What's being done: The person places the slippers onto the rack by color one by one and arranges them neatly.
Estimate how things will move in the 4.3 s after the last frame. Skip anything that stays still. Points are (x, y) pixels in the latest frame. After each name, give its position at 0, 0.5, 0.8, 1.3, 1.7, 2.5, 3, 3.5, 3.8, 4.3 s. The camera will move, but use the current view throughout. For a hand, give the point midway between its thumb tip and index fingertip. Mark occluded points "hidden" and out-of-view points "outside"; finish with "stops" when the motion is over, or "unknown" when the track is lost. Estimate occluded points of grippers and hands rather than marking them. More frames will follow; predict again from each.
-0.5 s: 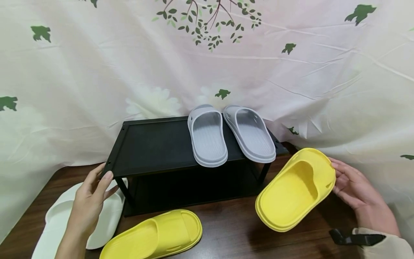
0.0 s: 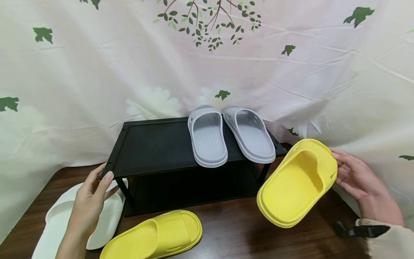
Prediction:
yellow slipper: (298, 183) (292, 177) (282, 167) (267, 164) (258, 161) (236, 160) (224, 156) (208, 145) (202, 142) (188, 137)
right hand: (335, 154) (328, 143) (319, 135) (302, 128) (292, 121) (262, 112) (246, 107) (226, 92) (216, 90) (198, 86)

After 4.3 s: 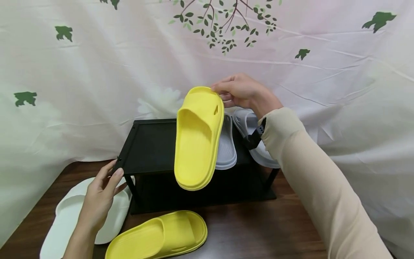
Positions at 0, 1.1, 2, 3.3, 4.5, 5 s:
yellow slipper: (199, 137) (178, 128) (177, 135) (177, 141) stops
right hand: (211, 88) (186, 86) (181, 99) (187, 109) (209, 95) (235, 96)

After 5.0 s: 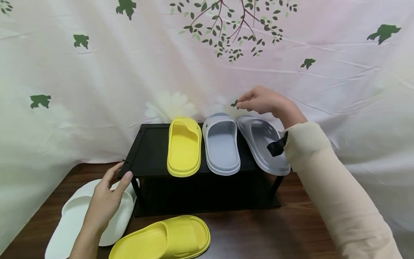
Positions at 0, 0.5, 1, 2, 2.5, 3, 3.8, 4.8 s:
left hand: (127, 168) (119, 167) (119, 172) (120, 192) (121, 198) (121, 205) (128, 226) (128, 247)
right hand: (241, 103) (268, 113) (291, 124) (292, 152) (298, 159) (303, 164) stops

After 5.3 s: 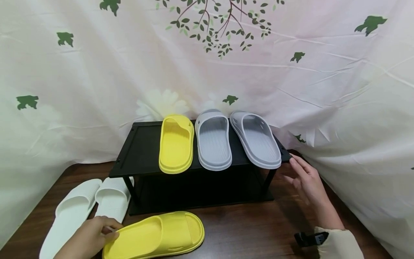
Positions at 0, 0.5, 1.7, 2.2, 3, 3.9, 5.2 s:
yellow slipper: (155, 236) (153, 234) (164, 216) (165, 210) (160, 194) (141, 162) (128, 147)
left hand: (121, 238) (120, 236) (124, 217) (120, 213) (111, 208) (96, 200) (102, 177)

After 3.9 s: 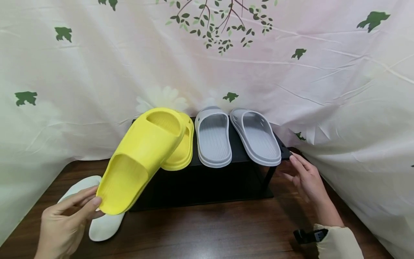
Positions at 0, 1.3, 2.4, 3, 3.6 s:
yellow slipper: (140, 159) (127, 144) (137, 139) (138, 141) (138, 143)
left hand: (96, 197) (101, 174) (118, 163) stops

